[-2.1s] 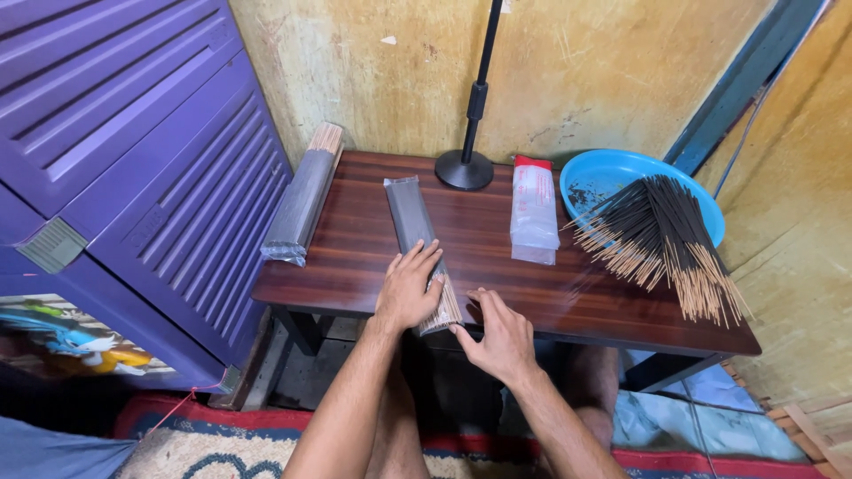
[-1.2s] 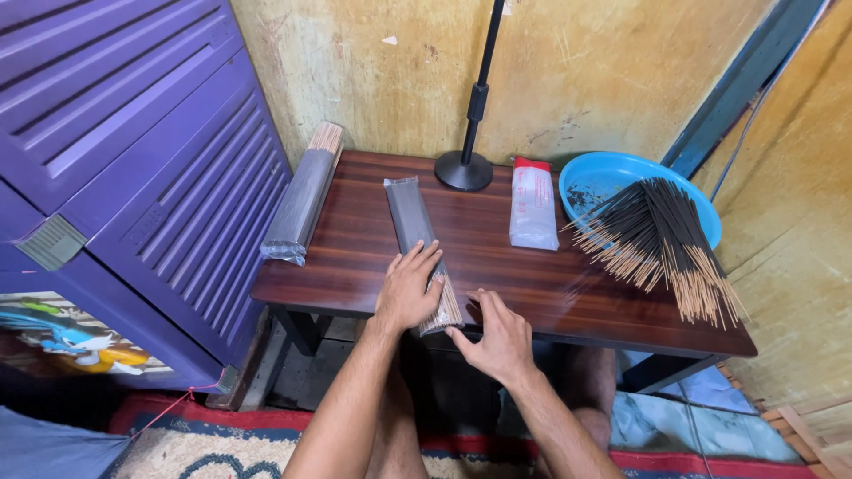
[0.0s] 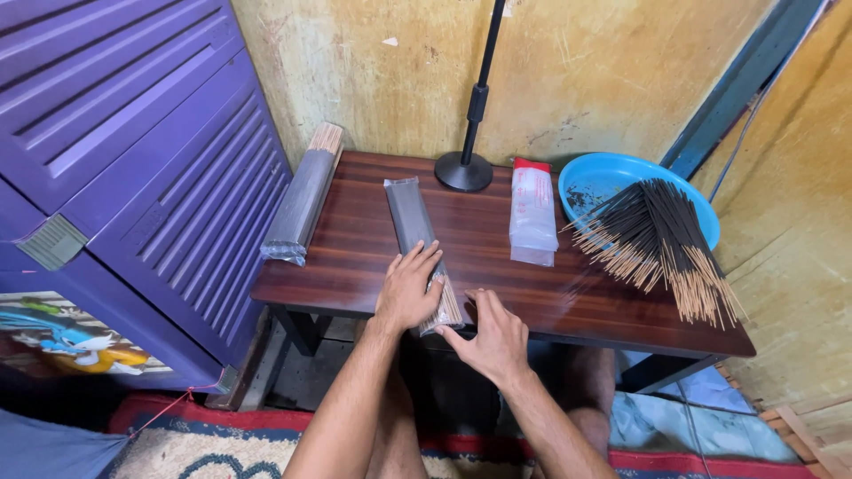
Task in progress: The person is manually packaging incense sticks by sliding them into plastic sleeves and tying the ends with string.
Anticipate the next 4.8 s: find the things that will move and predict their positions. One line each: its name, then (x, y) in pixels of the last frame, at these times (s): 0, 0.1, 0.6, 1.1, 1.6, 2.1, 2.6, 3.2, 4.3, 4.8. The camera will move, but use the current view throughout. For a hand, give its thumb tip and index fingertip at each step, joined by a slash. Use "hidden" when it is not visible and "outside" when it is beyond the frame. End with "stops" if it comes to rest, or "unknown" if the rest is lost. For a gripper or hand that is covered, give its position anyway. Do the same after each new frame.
single black incense stick: hidden hidden hidden hidden (618, 203) (576, 231) (487, 301) (421, 291) (469, 345) (486, 397)
left hand: (439, 283)/(440, 254) (440, 283)/(440, 255) (441, 283)/(439, 257) (556, 233)/(547, 231) (562, 224)/(545, 227) (508, 268)/(498, 267) (453, 352)/(452, 359) (447, 326)/(445, 320) (444, 328)/(444, 308) (440, 316)/(439, 307)
right hand: (444, 330)/(466, 294) (445, 330)/(468, 294) (530, 325)/(547, 301) (596, 313)/(607, 311) (597, 315)/(609, 313) (577, 314)/(580, 314) (482, 328)/(476, 319) (462, 369)/(467, 341) (480, 360)/(473, 353) (485, 390)/(479, 388)

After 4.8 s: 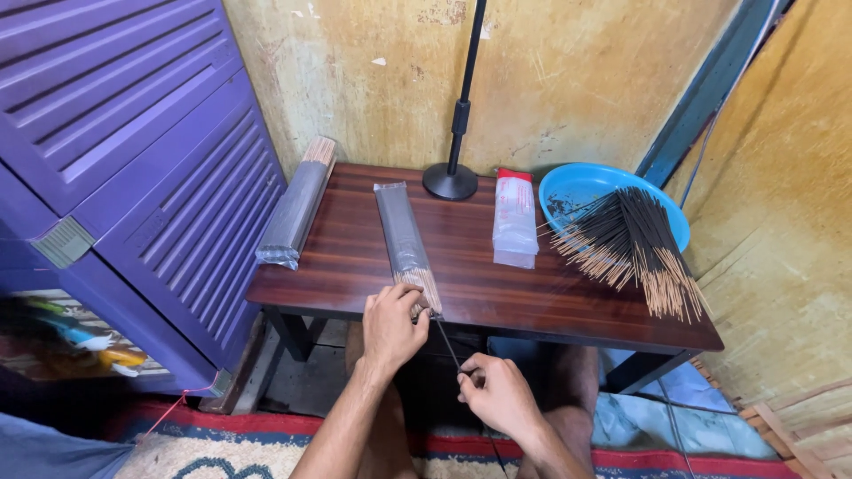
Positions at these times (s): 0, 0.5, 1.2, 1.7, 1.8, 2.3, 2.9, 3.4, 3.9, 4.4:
single black incense stick: (467, 387) (458, 388) (454, 394) (446, 385) (449, 370) (449, 349) (437, 329) (430, 300) (429, 284) (426, 275)
left hand: (424, 313)/(423, 304) (425, 315)/(420, 308) (443, 339)/(448, 345) (440, 328)/(429, 347) (431, 317)/(423, 336) (427, 279)/(423, 249) (425, 282)/(423, 254) stops
right hand: (466, 380)/(461, 380) (454, 366)/(448, 368) (452, 364)/(447, 360) (448, 353)/(436, 352) (451, 341)/(439, 341) (448, 351)/(444, 352) (444, 347)/(438, 352) (444, 349)/(438, 359) (443, 335)/(437, 343) (442, 331)/(436, 327)

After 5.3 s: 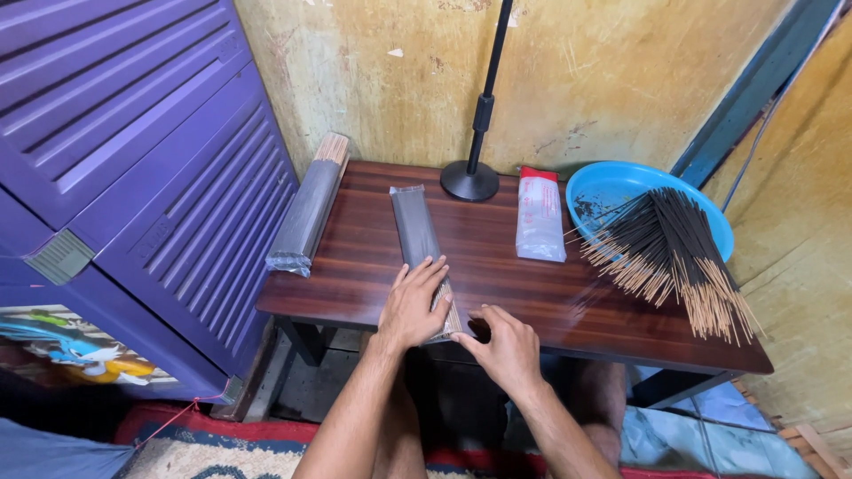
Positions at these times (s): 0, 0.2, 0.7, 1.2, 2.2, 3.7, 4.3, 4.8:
clear plastic sleeve of incense sticks: (425, 258) (424, 258) (426, 257) (423, 262) (398, 292) stops
left hand: (447, 298)/(446, 269) (448, 297)/(447, 269) (450, 296)/(448, 268) (442, 291)/(431, 254) (453, 332)/(458, 291) (456, 309)/(455, 277) (452, 305)/(448, 273) (453, 305)/(449, 273)
right hand: (459, 337)/(472, 317) (463, 337)/(472, 317) (461, 334)/(473, 316) (467, 331)/(480, 319) (497, 330)/(512, 294) (473, 322)/(513, 283) (472, 299)/(499, 273) (471, 303)/(501, 276)

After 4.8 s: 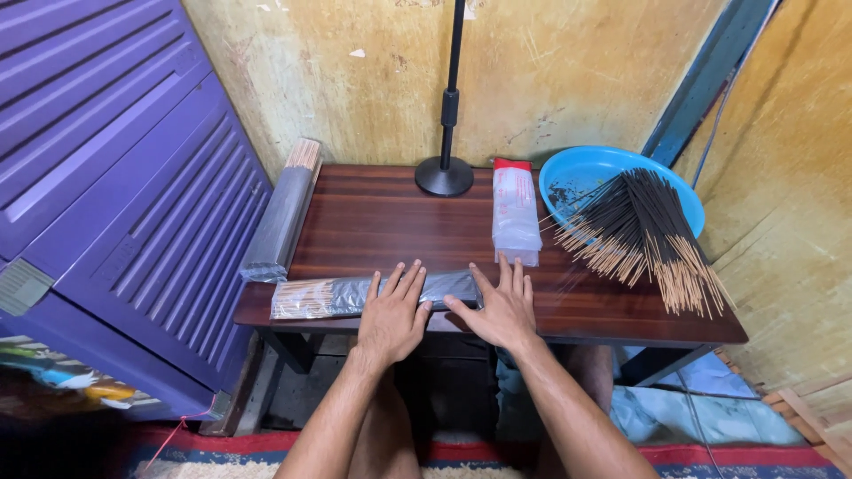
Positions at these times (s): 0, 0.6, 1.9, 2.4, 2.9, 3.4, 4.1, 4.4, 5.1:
clear plastic sleeve of incense sticks: (377, 294) (378, 292) (409, 309) (413, 280) stops
right hand: (446, 298)/(476, 269) (444, 302)/(477, 265) (451, 299)/(489, 258) (453, 361)/(460, 287) (461, 358)/(460, 294) (464, 359)/(463, 296) stops

